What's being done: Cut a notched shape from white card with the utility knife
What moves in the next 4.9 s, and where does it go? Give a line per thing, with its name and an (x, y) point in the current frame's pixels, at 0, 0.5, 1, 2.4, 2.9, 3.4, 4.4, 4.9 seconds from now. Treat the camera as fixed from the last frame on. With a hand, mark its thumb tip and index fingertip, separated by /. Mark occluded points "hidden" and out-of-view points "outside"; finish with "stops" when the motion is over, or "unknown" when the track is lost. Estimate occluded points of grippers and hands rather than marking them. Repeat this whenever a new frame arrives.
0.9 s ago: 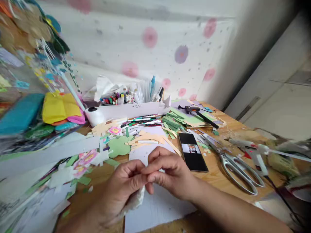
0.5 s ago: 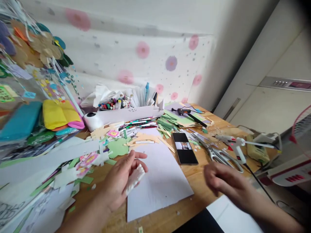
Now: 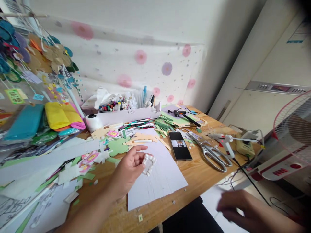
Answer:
small crumpled white tissue piece: (148, 164) (149, 159) (147, 156) (148, 168) (148, 166) (157, 161) (158, 151) (155, 148)
left hand: (149, 165)/(147, 150) (146, 159)/(145, 147) (148, 157)/(149, 155) (151, 164)/(145, 176) (149, 159)/(146, 171) (142, 153)/(143, 153) (127, 157)/(131, 153) (130, 165)/(126, 168)
right hand: (219, 207)/(217, 206) (156, 159)/(154, 159) (159, 166)/(154, 159) (154, 162)/(148, 164) (170, 160)/(165, 159) (159, 162)/(163, 160) (162, 150)/(161, 144) (156, 166)/(153, 148)

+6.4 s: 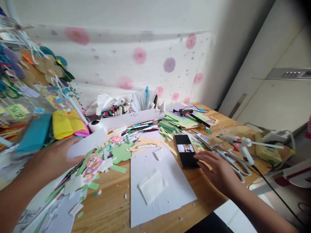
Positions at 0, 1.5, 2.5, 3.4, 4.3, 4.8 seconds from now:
small crumpled white tissue piece: (160, 154) (159, 167) (126, 193) hidden (95, 154) (96, 157)
long white card strip: hidden (146, 224) outside hidden (97, 188) (98, 199)
black utility knife: (200, 120) (200, 120) (200, 120) (200, 120) (200, 120) (191, 115)
right hand: (197, 161)/(191, 158) (163, 180)/(163, 160) (141, 215)/(140, 172) (190, 157)/(184, 159) (174, 125)/(174, 122) (193, 117)/(195, 114)

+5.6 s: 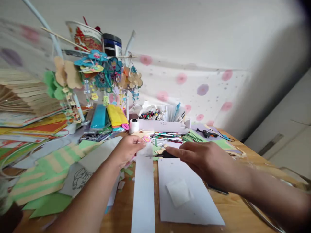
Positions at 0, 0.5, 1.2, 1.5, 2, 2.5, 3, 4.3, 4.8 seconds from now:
small crumpled white tissue piece: (145, 150) (146, 150) (147, 150) (149, 154) (146, 146) (151, 148) (159, 191) (145, 175) (146, 176)
long white card strip: (144, 194) (148, 198) (148, 196) (148, 197) (152, 187) (154, 192) (209, 212) (189, 138) (182, 139)
black utility knife: (170, 154) (160, 156) (163, 159) (169, 162) (193, 154) (169, 147) (193, 146) (186, 193) (186, 196)
left hand: (146, 142)/(145, 146) (148, 144)/(147, 140) (148, 144)/(148, 141) (149, 146)/(149, 145) (147, 139)/(144, 144) (152, 141)/(149, 145) (170, 182)/(168, 172) (155, 175)/(154, 173) (155, 175)/(152, 173)
right hand: (187, 157)/(167, 149) (173, 160)/(152, 153) (172, 165)/(153, 156) (177, 167)/(160, 158) (192, 161)/(187, 151) (155, 150)/(160, 149) (177, 194)/(183, 172) (193, 211)/(174, 179) (192, 212)/(176, 184)

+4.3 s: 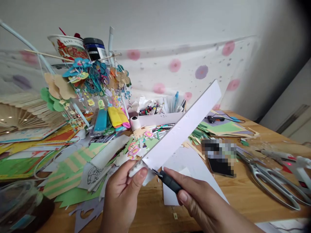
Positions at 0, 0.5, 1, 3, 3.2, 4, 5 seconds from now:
long white card strip: (182, 127) (174, 129) hidden (198, 120) stops
black utility knife: (169, 181) (174, 183) (234, 194) (174, 146) (179, 146) (181, 150) (165, 209)
small white card square: hidden hidden hidden (163, 149) (167, 145) (169, 154) (145, 201)
right hand: (179, 196)/(164, 169) (183, 197)/(168, 174) (235, 200)/(207, 170) (167, 150)/(171, 149) (169, 146)/(173, 147) (173, 150)/(174, 153) (171, 227)/(157, 189)

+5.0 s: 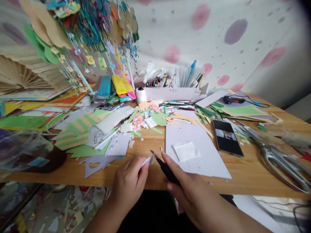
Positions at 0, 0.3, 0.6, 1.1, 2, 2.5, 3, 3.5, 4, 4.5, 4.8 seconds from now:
black utility knife: (166, 170) (163, 174) (162, 174) (162, 174) (162, 177) (160, 176) (166, 174) (164, 178) (157, 179) stops
small white card square: (147, 162) (148, 164) (148, 163) (148, 163) (148, 161) (144, 160) (142, 163) stops
thin white card sliver: hidden hidden hidden hidden hidden (152, 157) (154, 169) stops
right hand: (171, 185)/(160, 153) (168, 189)/(156, 157) (168, 189)/(156, 157) (169, 189)/(156, 157) (172, 189)/(156, 161) (167, 189)/(156, 163) (168, 192)/(157, 155) (167, 191)/(153, 158) (164, 193)/(149, 160) (167, 195)/(150, 164) (165, 193)/(151, 161)

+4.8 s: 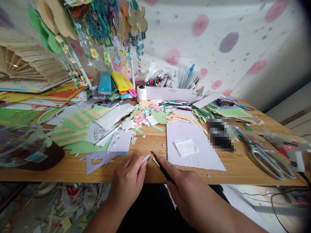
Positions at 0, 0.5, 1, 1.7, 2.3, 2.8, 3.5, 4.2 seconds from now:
black utility knife: (164, 171) (160, 179) (161, 176) (160, 180) (192, 155) (195, 127) (173, 112) (173, 112)
small white card square: (145, 159) (147, 159) (146, 158) (145, 159) (152, 181) (160, 121) (178, 117) (175, 127)
left hand: (145, 161)/(147, 165) (145, 161)/(147, 163) (146, 161)/(148, 162) (145, 160)/(147, 161) (154, 170)/(154, 175) (162, 116)/(159, 119) (176, 120)/(175, 117) (181, 122)/(176, 127)
right hand: (170, 185)/(156, 156) (169, 189)/(155, 161) (166, 186)/(154, 159) (167, 191)/(154, 160) (189, 165)/(185, 138) (195, 132)/(189, 117) (182, 116)/(185, 116) (178, 124)/(179, 124)

